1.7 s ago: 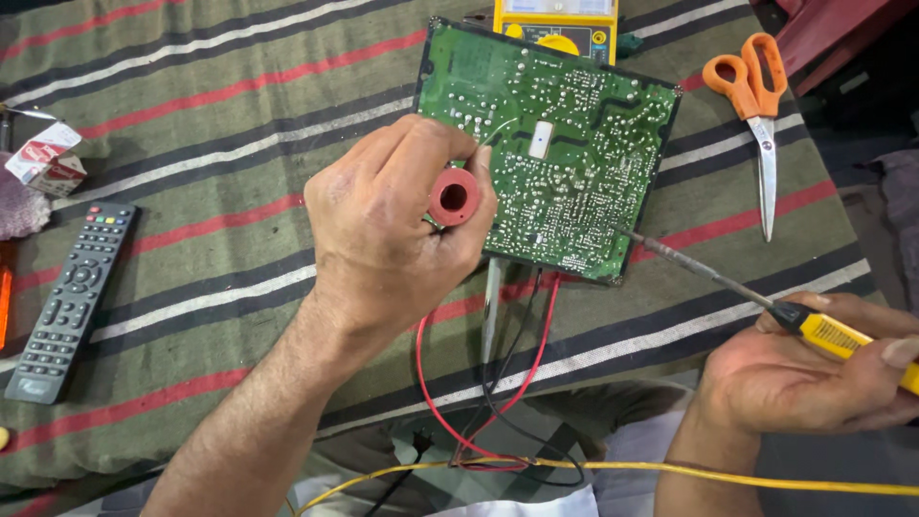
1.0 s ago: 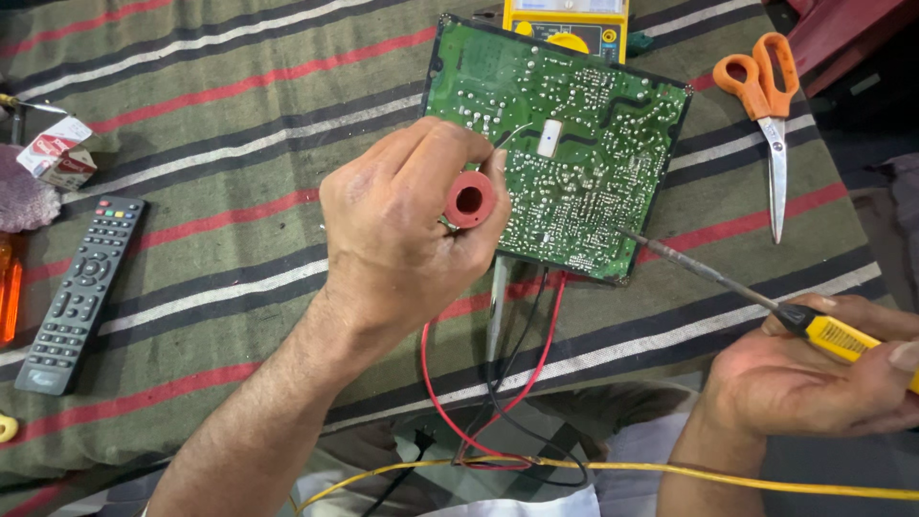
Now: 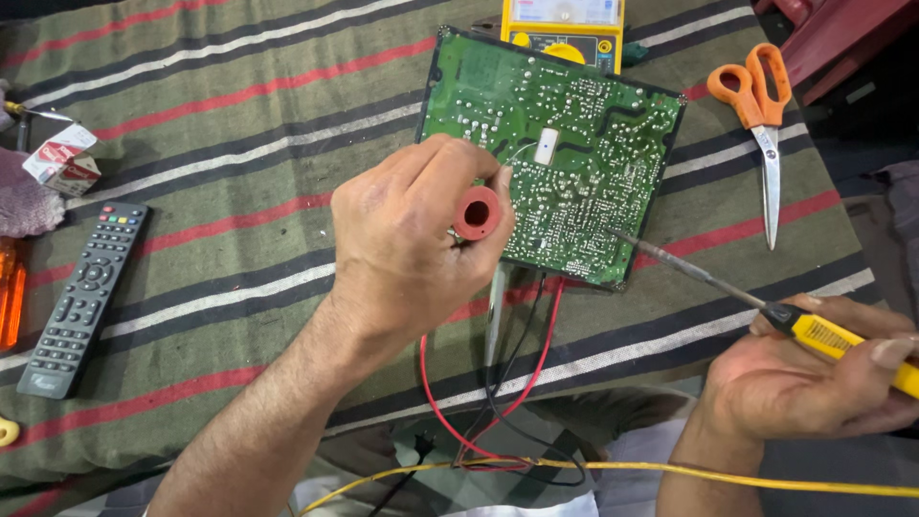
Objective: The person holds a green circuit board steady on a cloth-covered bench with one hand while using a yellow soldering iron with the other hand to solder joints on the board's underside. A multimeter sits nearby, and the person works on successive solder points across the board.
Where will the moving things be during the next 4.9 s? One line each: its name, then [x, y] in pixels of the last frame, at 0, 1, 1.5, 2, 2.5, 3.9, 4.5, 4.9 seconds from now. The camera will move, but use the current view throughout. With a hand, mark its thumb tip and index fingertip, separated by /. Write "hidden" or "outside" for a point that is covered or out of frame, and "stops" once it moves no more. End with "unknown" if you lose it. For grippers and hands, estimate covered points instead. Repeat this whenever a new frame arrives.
yellow soldering iron: [817, 333] [814, 321] [813, 319] [820, 309] [842, 302] [841, 278] [832, 273] [836, 272]
red solder wire spool: [477, 214] [490, 219] [501, 227] [527, 250] [532, 251] [544, 272] stops
left hand: [506, 187]/[484, 187] [515, 198]/[502, 191] [524, 204]/[508, 202] [544, 234]/[534, 222] [550, 235]/[537, 226] [559, 264]/[547, 254] [559, 252]/[547, 245] [556, 250]/[548, 242]
right hand: [891, 342]/[832, 336] [876, 337]/[874, 313] [877, 334]/[873, 317] [881, 333]/[880, 321] [902, 334]/[893, 321] [891, 308]/[883, 299] [836, 290]/[873, 287] [854, 289]/[868, 278]

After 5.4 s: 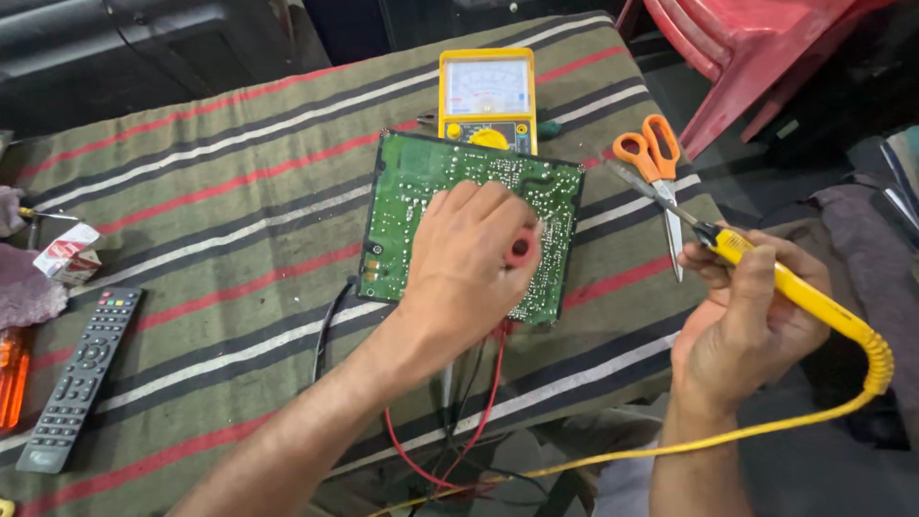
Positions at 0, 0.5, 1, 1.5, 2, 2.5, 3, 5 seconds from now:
yellow soldering iron: [732, 246] [716, 267] [707, 270] [702, 269] [701, 268] [697, 270] stops
left hand: [536, 240]/[526, 233] [527, 217]/[518, 213] [530, 221]/[521, 214] stops
right hand: [764, 254]/[758, 250] [744, 267]/[740, 264] [733, 267]/[729, 263] [725, 264]/[723, 264] [726, 265]/[721, 263] [721, 261]/[718, 264] [722, 259]/[719, 262] [722, 276]/[725, 274]

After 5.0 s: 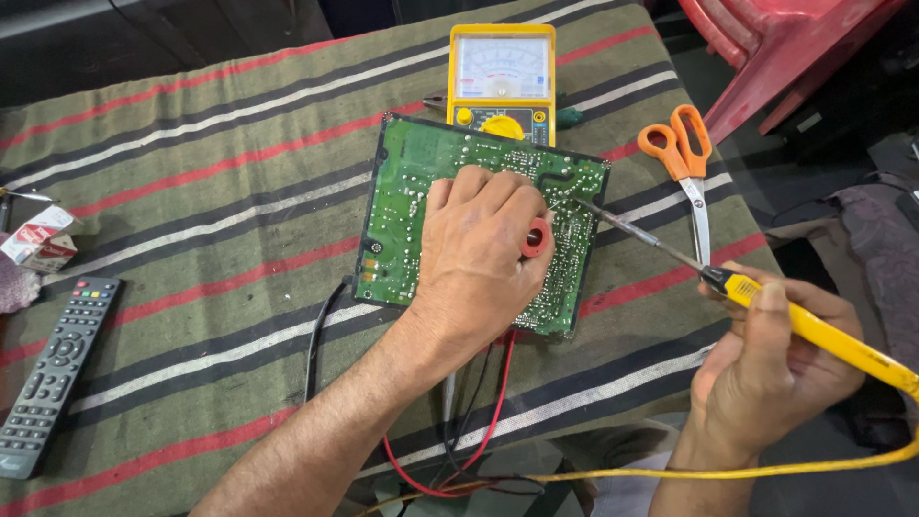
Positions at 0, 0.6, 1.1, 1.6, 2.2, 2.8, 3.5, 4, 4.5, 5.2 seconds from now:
yellow soldering iron: [741, 289] [739, 284] [747, 282] [751, 281] [744, 277] [744, 271] stops
left hand: [545, 227]/[536, 219] [544, 225]/[535, 218] [544, 226]/[535, 217] [543, 229]/[534, 220] [544, 228]/[535, 219] [549, 218]/[540, 209] [551, 213]/[545, 200] stops
right hand: [767, 291]/[771, 289] [769, 286]/[772, 284] [778, 282]/[776, 278] [786, 276]/[772, 278] [782, 272]/[771, 276] [774, 270]/[770, 274] [766, 270]/[764, 271] [766, 274]/[764, 274] [768, 273]/[762, 270] [774, 266]/[765, 271]

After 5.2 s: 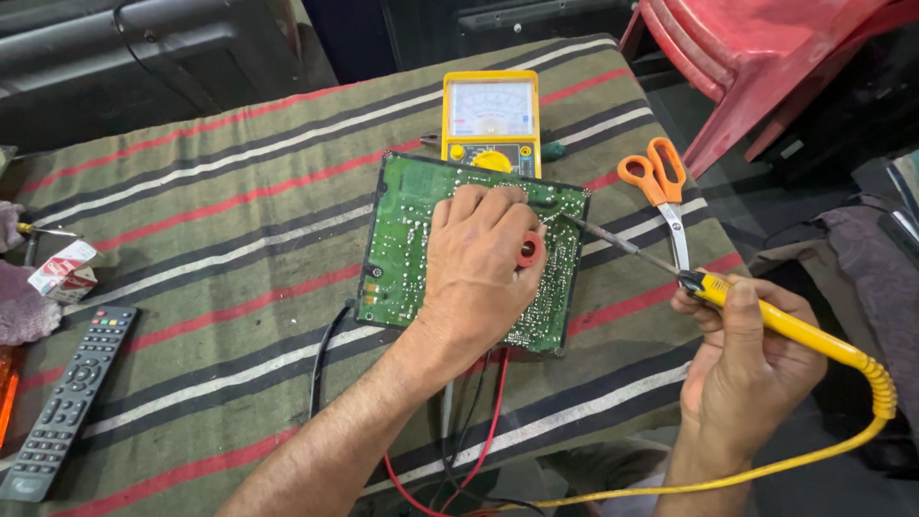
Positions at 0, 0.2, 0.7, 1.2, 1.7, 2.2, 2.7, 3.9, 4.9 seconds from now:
yellow soldering iron: [712, 289] [710, 288] [722, 307] [652, 361] [611, 365] [608, 367] [601, 367] [599, 370] [658, 364]
right hand: [742, 284]/[736, 289] [738, 284]/[731, 286] [744, 312]/[752, 308] [643, 363]/[656, 369] [603, 369]/[596, 378] [596, 373]/[586, 377] [582, 383]/[574, 379] [579, 387]/[571, 383] [653, 369]/[655, 367]

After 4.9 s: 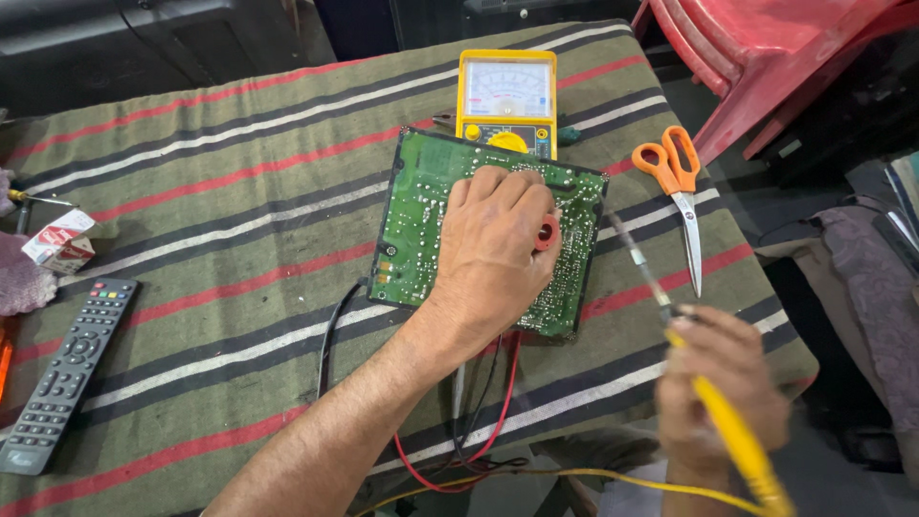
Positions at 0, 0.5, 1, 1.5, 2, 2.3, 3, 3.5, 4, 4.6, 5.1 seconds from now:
yellow soldering iron: [679, 342] [758, 294] [755, 296] [739, 301] [729, 299] stops
red solder wire spool: [546, 231] [549, 232] [566, 209] stops
left hand: [551, 226]/[546, 210] [557, 224]/[550, 213] [572, 209]/[569, 190] [570, 212]/[567, 193] [572, 206]/[569, 191] [574, 207]/[568, 186] [573, 207]/[567, 191] stops
right hand: [674, 347]/[677, 345] [763, 309]/[790, 293] [782, 302]/[785, 297] [768, 299]/[770, 302] [753, 296]/[760, 301] [751, 298]/[764, 299] [750, 299]/[765, 299] [748, 300]/[763, 300] [742, 303]/[761, 301] [751, 299]/[768, 301] [743, 302]/[762, 301]

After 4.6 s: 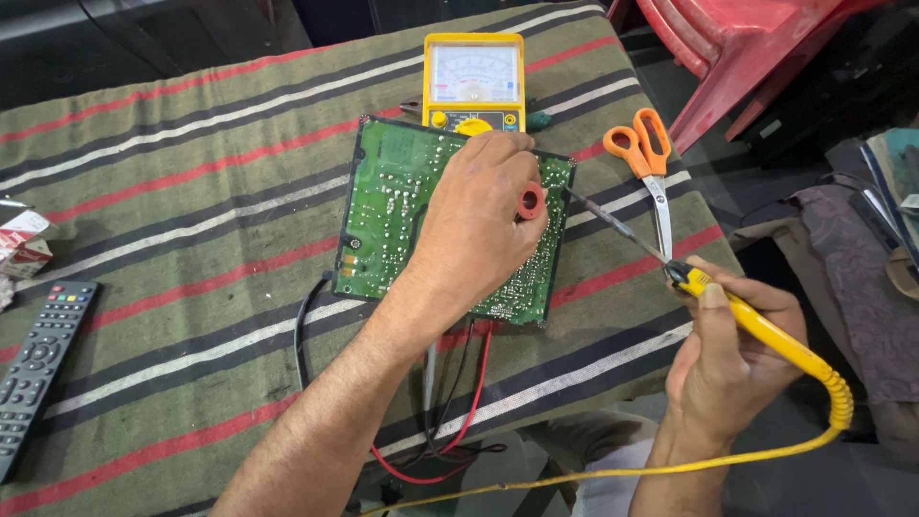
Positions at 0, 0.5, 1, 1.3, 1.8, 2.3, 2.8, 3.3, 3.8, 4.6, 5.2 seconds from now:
right hand: [712, 286]/[728, 287] [704, 289]/[722, 287] [704, 291]/[723, 289] [703, 289]/[720, 290] [702, 291]/[720, 291] [701, 290]/[719, 293] [701, 291]/[719, 291] [704, 291]/[722, 292] [705, 295]/[725, 293] [702, 299]/[708, 288] [703, 291]/[721, 290]

